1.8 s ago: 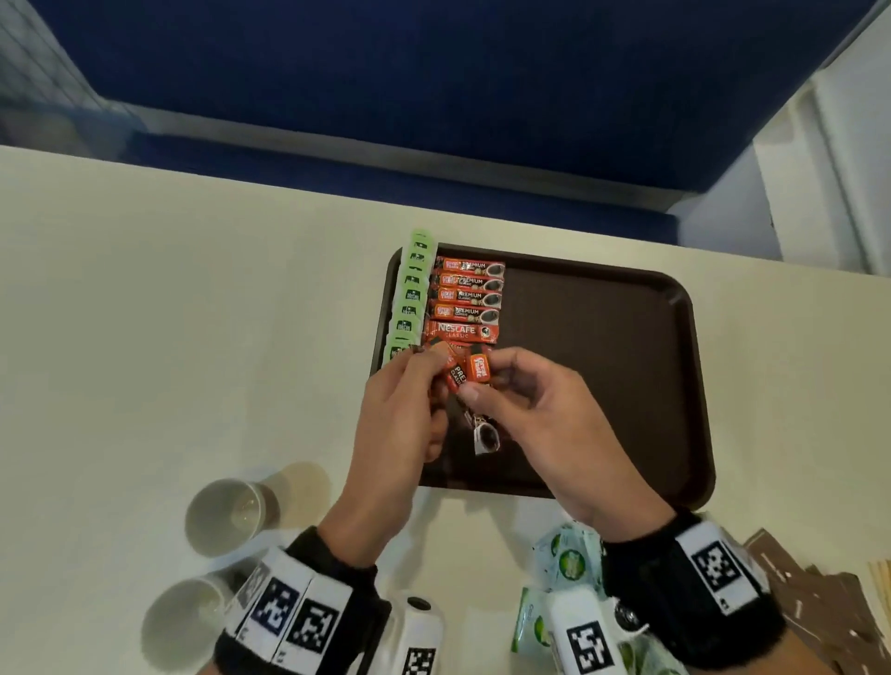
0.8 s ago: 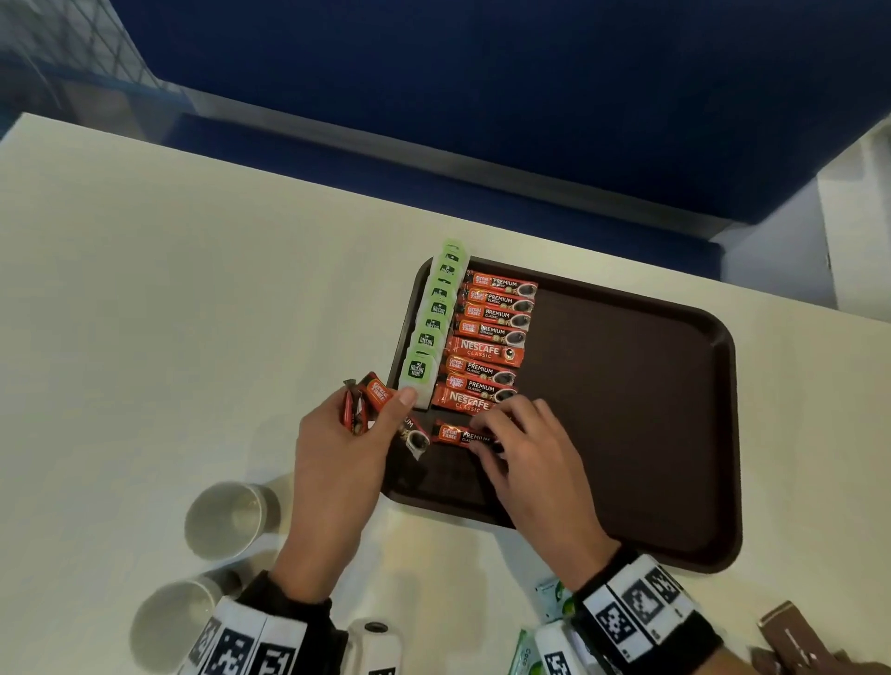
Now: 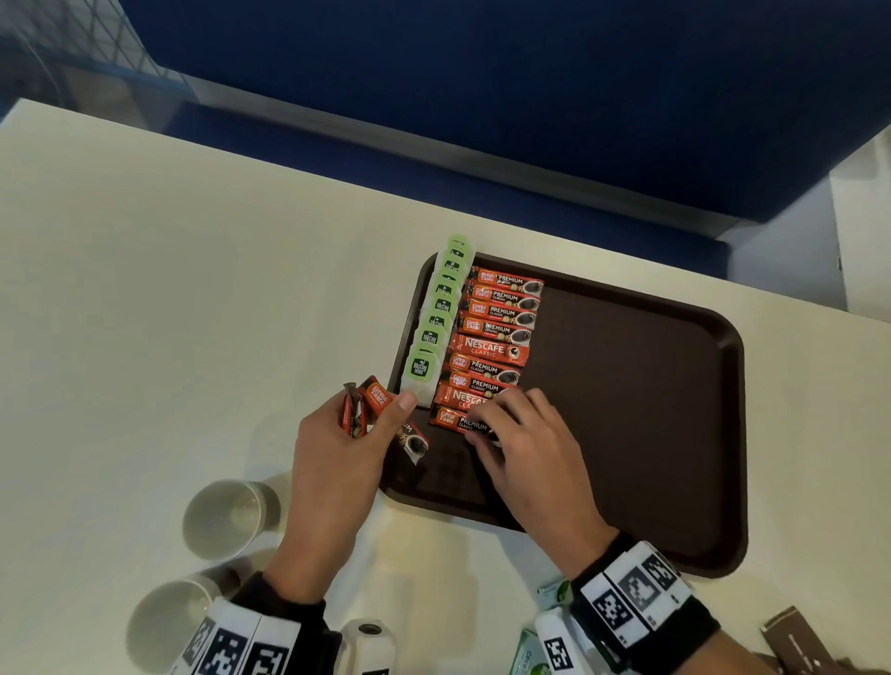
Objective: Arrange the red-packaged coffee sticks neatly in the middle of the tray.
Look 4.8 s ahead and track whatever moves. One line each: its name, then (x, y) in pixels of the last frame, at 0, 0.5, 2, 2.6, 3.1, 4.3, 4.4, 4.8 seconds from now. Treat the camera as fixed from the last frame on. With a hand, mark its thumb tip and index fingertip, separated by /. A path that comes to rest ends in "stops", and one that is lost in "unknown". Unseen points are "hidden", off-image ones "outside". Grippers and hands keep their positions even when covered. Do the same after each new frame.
red coffee stick: (395, 420) (450, 420) (460, 443) hidden hidden (463, 445) stops
red coffee stick: (358, 409) (384, 405) (369, 435) (441, 419) (458, 443) (467, 467) stops
red coffee stick: (347, 413) (373, 411) (357, 433) (412, 417) (392, 430) (390, 456) (376, 450) (370, 442)
left hand: (408, 392)/(396, 425) (430, 387)/(430, 399) (411, 412)/(405, 414) (434, 417)/(445, 395) (426, 409)/(434, 424) (441, 450)/(428, 460) (427, 435)/(415, 442) (418, 424)/(411, 430)
right hand: (469, 439)/(475, 413) (465, 441)/(465, 423) (464, 467)/(473, 434) (454, 459)/(459, 445) (479, 455)/(476, 449) (469, 490)/(477, 461) (470, 490)/(476, 458) (468, 488)/(474, 453)

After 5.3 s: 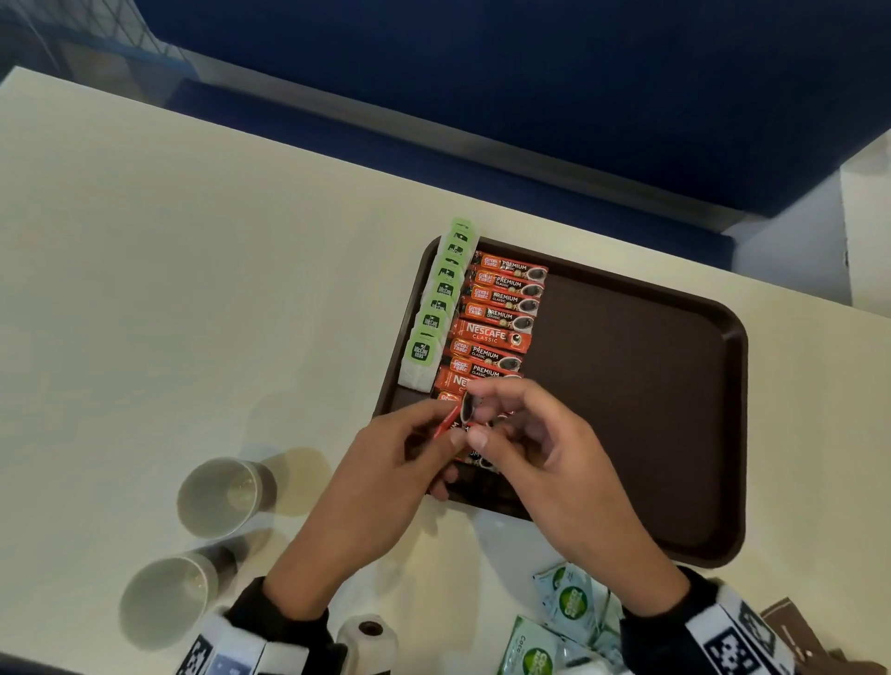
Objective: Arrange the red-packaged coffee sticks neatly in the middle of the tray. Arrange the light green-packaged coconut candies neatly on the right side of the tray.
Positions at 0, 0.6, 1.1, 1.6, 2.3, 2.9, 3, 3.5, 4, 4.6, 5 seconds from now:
red coffee stick: (454, 418) (492, 430) (457, 452) (449, 468) (458, 475) (465, 480) stops
bunch of light green candy packets: hidden hidden hidden hidden hidden hidden hidden hidden (580, 583) (580, 583) (594, 568)
pile of light green candy packets: (567, 622) (567, 622) (567, 622) (567, 622) (567, 622) (567, 622) (567, 622) (567, 622) (567, 622) (567, 622) outside
left hand: (457, 432)/(479, 423) (474, 457)/(470, 456) (432, 438)/(413, 434) (420, 446)/(415, 458) (419, 435)/(412, 440) (420, 420)/(418, 392) (423, 421)/(421, 391) (427, 422)/(426, 394) (477, 441)/(488, 421) (656, 658)/(590, 546) (677, 637)/(586, 543)
right hand: (478, 435)/(472, 394) (524, 410)/(511, 404) (454, 490)/(463, 451) (470, 491)/(467, 471) (517, 464)/(515, 448) (528, 446)/(524, 418) (526, 444)/(524, 415) (528, 442)/(525, 410) (643, 482)/(652, 450) outside/(732, 668) (678, 643)/(709, 565)

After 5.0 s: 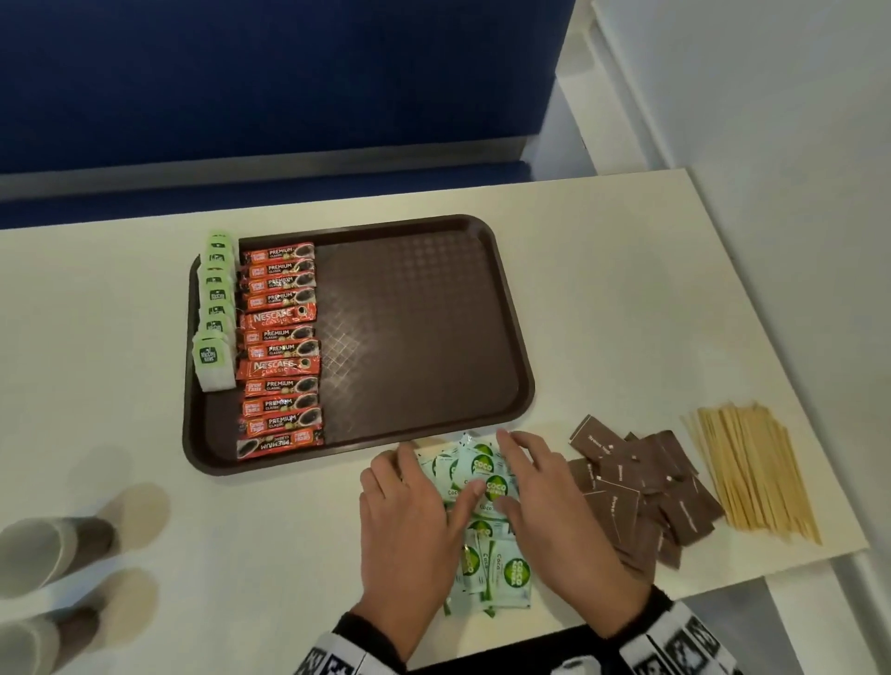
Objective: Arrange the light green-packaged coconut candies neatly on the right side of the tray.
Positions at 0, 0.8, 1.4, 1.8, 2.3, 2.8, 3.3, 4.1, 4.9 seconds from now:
bunch of light green candy packets: (466, 470) (468, 469) (468, 468) (466, 467) (472, 464) (467, 465) (425, 441) (398, 349) (335, 320)
pile of light green candy packets: (490, 557) (481, 572) (500, 555) (503, 538) (507, 521) (510, 513) (493, 514) (439, 413) (439, 413)
light green candy packet: hidden hidden hidden hidden hidden hidden hidden (380, 300) (288, 243)
left hand: (480, 479)/(415, 447) (484, 476)/(433, 455) (479, 478)/(427, 446) (482, 482)/(429, 445) (487, 486)/(437, 446) (473, 482)/(455, 455) (428, 450)/(409, 424) (388, 324)/(370, 291) (289, 254)/(271, 234)
right hand: (497, 486)/(503, 416) (489, 490)/(489, 429) outside/(465, 651) (483, 623)/(458, 605) (478, 585)/(447, 568) (476, 575)/(445, 565) (480, 561)/(447, 561) (403, 310)/(394, 276) (306, 256)/(308, 238)

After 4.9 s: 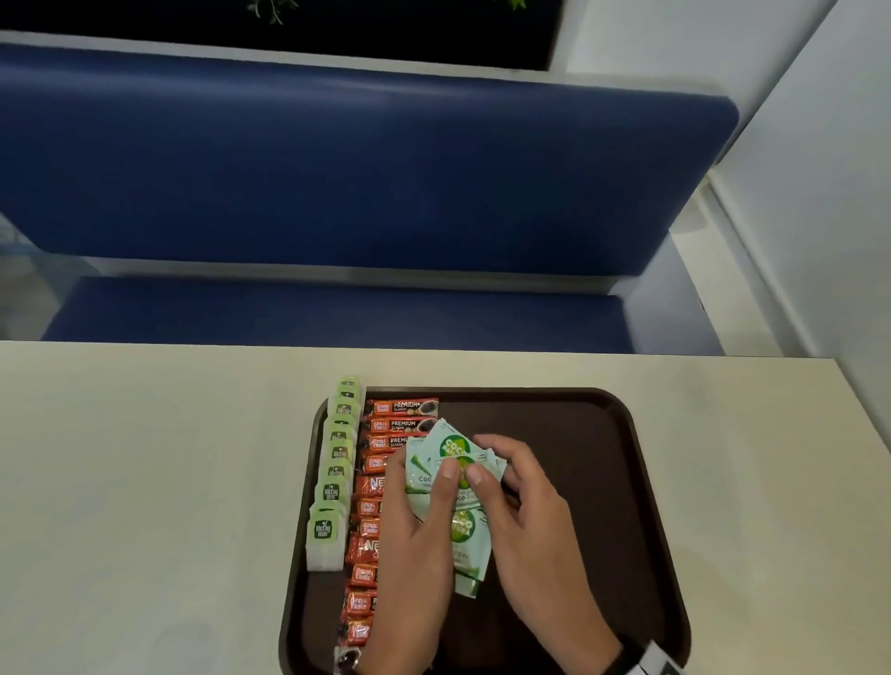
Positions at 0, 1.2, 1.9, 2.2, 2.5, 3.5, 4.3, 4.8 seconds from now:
bunch of light green candy packets: (454, 494) (399, 492) (372, 464) (375, 462) (379, 462) (398, 469) stops
light green candy packet: (458, 454) (469, 428) (461, 421) (459, 418) (460, 418) (459, 407) stops
light green candy packet: hidden (402, 450) (371, 424) (376, 422) (381, 420) (467, 444) (465, 433) (461, 422)
light green candy packet: (464, 536) (413, 533) (389, 498) (392, 496) (397, 494) (406, 495) stops
left hand: (453, 460)/(436, 432) (393, 458)/(385, 438) (359, 432)/(349, 415) (363, 429)/(353, 412) (368, 428)/(359, 411) (390, 416)/(373, 405) (385, 432)/(374, 416) (385, 432)/(376, 419)
right hand: (471, 466)/(473, 441) (479, 414)/(484, 407) (473, 431)/(463, 421) (470, 428)/(460, 416) (474, 427)/(461, 415) (472, 427)/(462, 425) (465, 450)/(466, 417) (464, 435)/(462, 405)

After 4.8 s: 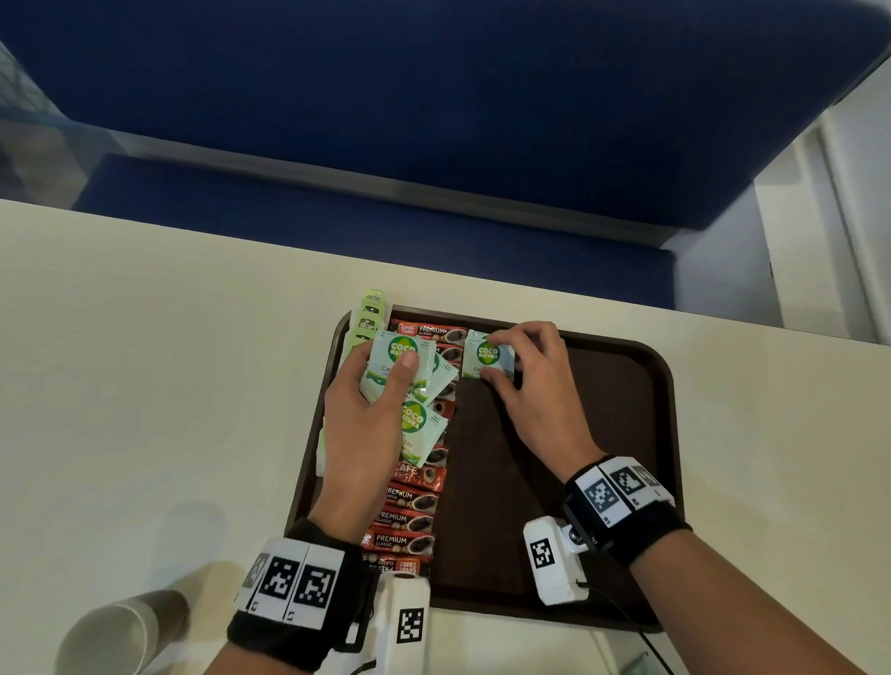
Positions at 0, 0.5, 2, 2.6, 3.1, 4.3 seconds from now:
bunch of light green candy packets: (414, 397) (413, 395) (413, 395) (411, 398) (420, 411) (404, 420)
light green candy packet: (401, 359) (401, 358) (489, 370) (487, 371) hidden (488, 360)
light green candy packet: (441, 373) (441, 372) (436, 363) (433, 364) (472, 368) (485, 384)
light green candy packet: hidden hidden (389, 369) (387, 371) (403, 379) (387, 390)
light green candy packet: (419, 425) (418, 423) (416, 426) (414, 428) (426, 439) (412, 448)
left hand: (410, 352)/(401, 338) (408, 351)/(401, 337) (425, 364)/(409, 333) (422, 364)/(404, 334) (441, 373)/(425, 346) (420, 382)/(404, 353)
right hand: (489, 370)/(492, 339) (487, 370)/(492, 341) (513, 366)/(510, 345) (507, 363)/(524, 338) (486, 370)/(490, 361) (498, 372)/(500, 354)

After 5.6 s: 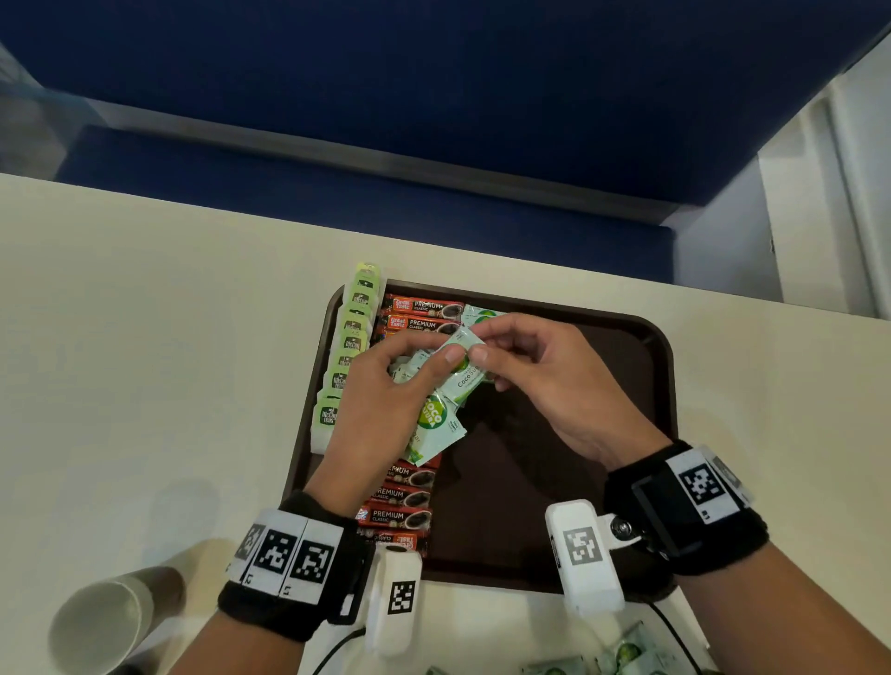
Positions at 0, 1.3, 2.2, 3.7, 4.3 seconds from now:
bunch of light green candy packets: (423, 399) (406, 394) (421, 363) (393, 385) (422, 392)
light green candy packet: (461, 365) (484, 370) (478, 360) (478, 360) hidden
light green candy packet: (434, 423) (407, 416) (439, 414) (483, 382) hidden
left hand: (458, 348)/(455, 340) (422, 341)/(419, 329) (408, 323)/(419, 312) (378, 336)/(388, 323) (419, 339)/(423, 325)
right hand: (477, 349)/(473, 333) (496, 373)/(516, 339) (449, 409)/(468, 389) (479, 400)/(505, 353) (426, 395)/(461, 358)

